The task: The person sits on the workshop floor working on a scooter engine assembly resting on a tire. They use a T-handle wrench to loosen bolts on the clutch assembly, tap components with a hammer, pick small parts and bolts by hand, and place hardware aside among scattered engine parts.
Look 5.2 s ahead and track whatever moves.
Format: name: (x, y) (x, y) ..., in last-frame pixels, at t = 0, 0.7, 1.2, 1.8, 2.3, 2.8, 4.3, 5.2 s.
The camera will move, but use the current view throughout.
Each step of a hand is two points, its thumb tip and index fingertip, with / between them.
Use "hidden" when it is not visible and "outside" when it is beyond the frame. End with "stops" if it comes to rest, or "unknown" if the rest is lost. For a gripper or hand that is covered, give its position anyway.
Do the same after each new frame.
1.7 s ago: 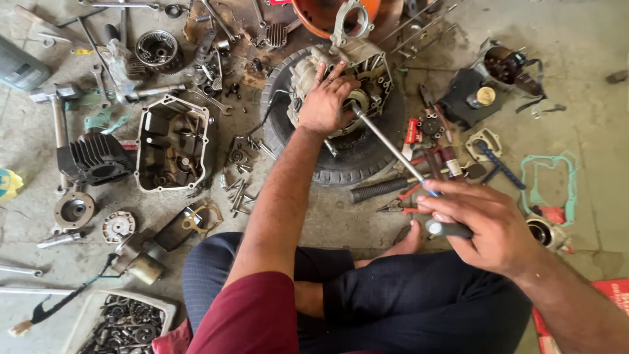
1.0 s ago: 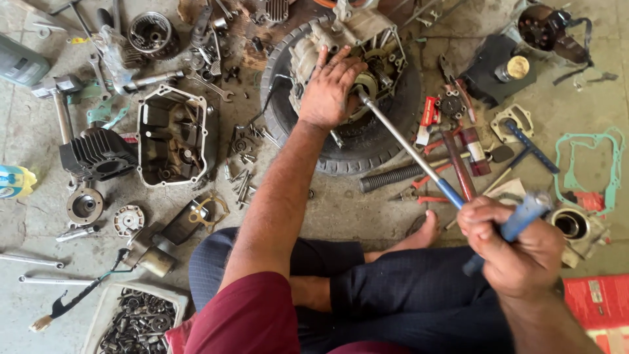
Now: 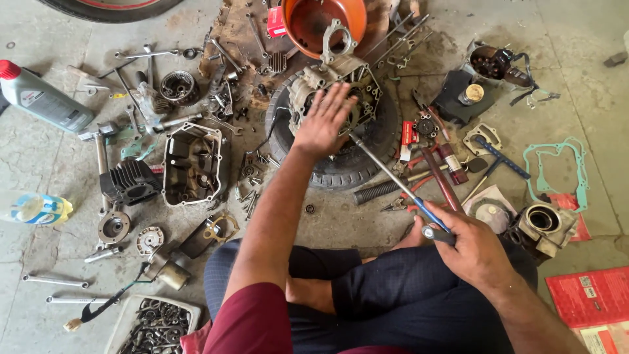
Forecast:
blue-handled T-wrench with chrome shaft: (405, 189) (409, 182) (416, 178) (408, 176) (405, 168) (398, 166) stops
left hand: (348, 136)/(355, 94) (352, 134)/(352, 123) (398, 163)/(413, 137) (440, 180)/(436, 149) (417, 162)/(423, 138) (411, 154)/(411, 131) (408, 153)/(412, 132) (406, 151)/(411, 131)
right hand: (438, 241)/(426, 201) (440, 234)/(427, 193) (461, 187)/(442, 184) (445, 218)/(468, 192) (452, 211)/(457, 210) (437, 200)/(452, 171) (454, 202)/(462, 207) (467, 202)/(462, 232)

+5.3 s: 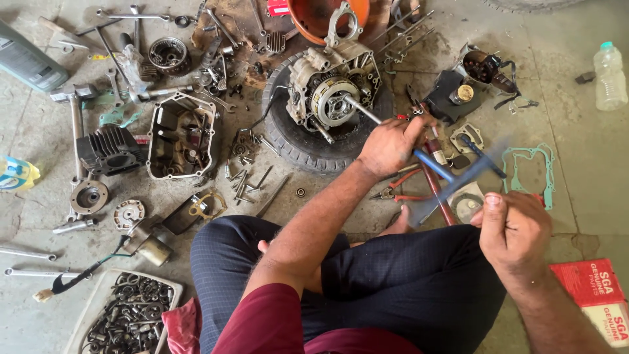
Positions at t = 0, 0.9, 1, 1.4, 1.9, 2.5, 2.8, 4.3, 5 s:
blue-handled T-wrench with chrome shaft: (414, 150) (413, 153) (414, 151) (421, 137) (429, 132) (438, 104) (420, 132) (408, 120) (467, 199)
left hand: (423, 141)/(429, 120) (423, 140)/(429, 120) (424, 137)/(429, 119) (389, 132)/(401, 72) (358, 100)/(352, 66) (356, 103)/(351, 71) (355, 100)/(350, 69) (365, 91)/(347, 70) (345, 105)/(354, 64)
right hand: (492, 193)/(482, 216) (469, 185)/(469, 171) (468, 185)/(461, 166) (438, 169)/(443, 152) (465, 145)/(450, 139) (491, 151)/(482, 102) (439, 183)/(435, 152) (434, 166)/(446, 173) (521, 227)/(502, 219)

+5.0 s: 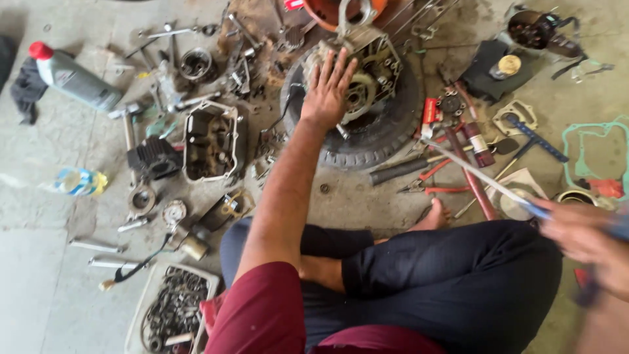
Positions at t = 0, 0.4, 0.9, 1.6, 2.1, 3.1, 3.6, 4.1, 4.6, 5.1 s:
blue-handled T-wrench with chrome shaft: (506, 192) (533, 263) (557, 330) (538, 345) hidden hidden hidden hidden hidden hidden
ball-peen hammer with red handle: (467, 169) (467, 169) (467, 169) (467, 169) (467, 169) (498, 143) (425, 128) (401, 137) (392, 136) (395, 143)
small round bearing: (323, 188) hidden hidden (358, 96) (358, 101) (357, 110) stops
left hand: (352, 102)/(352, 57) (330, 185)/(329, 173) (324, 182)/(325, 180) (359, 108)/(356, 91) (367, 109)/(369, 91) (362, 112)/(354, 74) (350, 119)/(346, 78) (350, 120)/(345, 78) (348, 119)/(345, 79) (349, 129)/(346, 80)

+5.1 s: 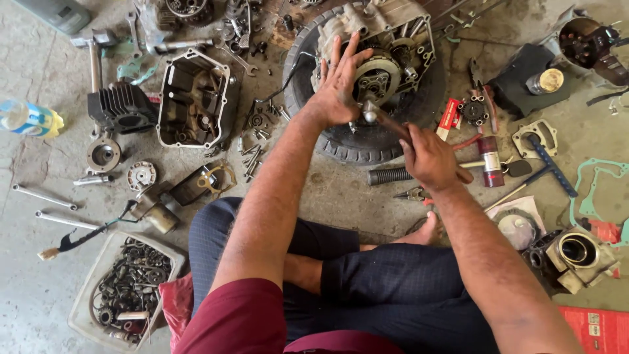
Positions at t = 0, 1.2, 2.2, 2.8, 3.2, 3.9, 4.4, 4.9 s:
ball-peen hammer with red handle: (407, 137) (423, 134) (409, 130) (416, 134) (421, 134) (418, 132) (416, 133) (412, 131)
right hand: (401, 141)/(409, 125) (414, 139)/(421, 124) (402, 134)/(411, 119) (410, 140)/(418, 122) (414, 139)/(421, 123) (412, 136)/(420, 118) (412, 138)/(418, 118) (405, 137)/(414, 118)

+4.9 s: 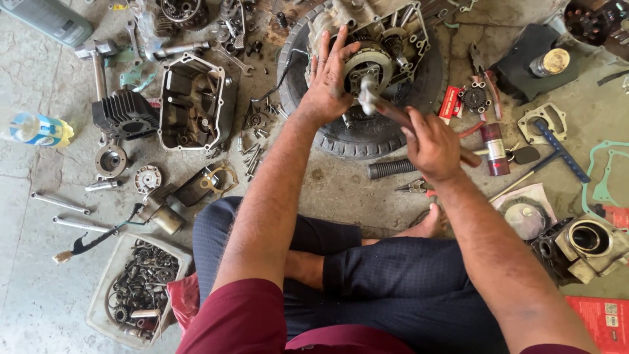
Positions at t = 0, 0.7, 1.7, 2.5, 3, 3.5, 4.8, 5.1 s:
ball-peen hammer with red handle: (409, 122) (408, 126) (475, 170) (402, 186) (399, 179) (397, 173) stops
small black plastic tray: (193, 187) (193, 187) (193, 187) (193, 187) (193, 187) (201, 170) (384, 107) (383, 70)
left hand: (346, 100)/(358, 44) (348, 96)/(359, 46) (360, 95)/(355, 42) (189, 175)/(179, 163) (129, 187)/(120, 180) (206, 186)/(197, 161) (386, 141)/(367, 97) (320, 128)/(304, 104)
right hand: (402, 128)/(410, 108) (400, 133)/(404, 111) (447, 169)/(447, 170) (406, 189)/(413, 184) unknown

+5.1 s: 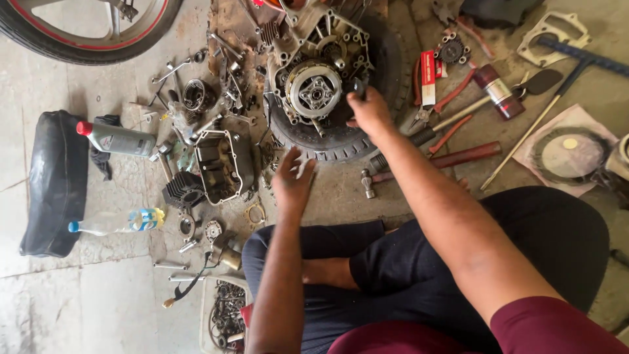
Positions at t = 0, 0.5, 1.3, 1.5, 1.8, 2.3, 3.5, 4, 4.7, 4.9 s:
small black plastic tray: (358, 90) (356, 97) (344, 194) (338, 205) (345, 204) (345, 204) (345, 204) hidden hidden hidden
small round metal oil pump: (451, 50) (451, 50) (451, 50) (451, 50) (451, 50) (436, 61) (352, 103) (363, 95) (353, 83) (357, 82)
left hand: (315, 162)/(298, 149) (297, 181)/(283, 169) (251, 191)/(247, 188) (257, 190)/(253, 187) (258, 190)/(254, 186) (259, 191)/(253, 187) (351, 121)/(346, 107) (367, 119)/(353, 101) (361, 149)/(355, 131) (360, 150)/(354, 132)
right hand: (352, 95)/(355, 91) (348, 107)/(355, 92) (348, 190)/(344, 178) (339, 204)/(336, 193) (374, 152)/(375, 153) (427, 77)/(448, 38) (362, 77)/(368, 100) (362, 106)/(362, 93) (340, 94)/(352, 78) (344, 90)/(357, 74)

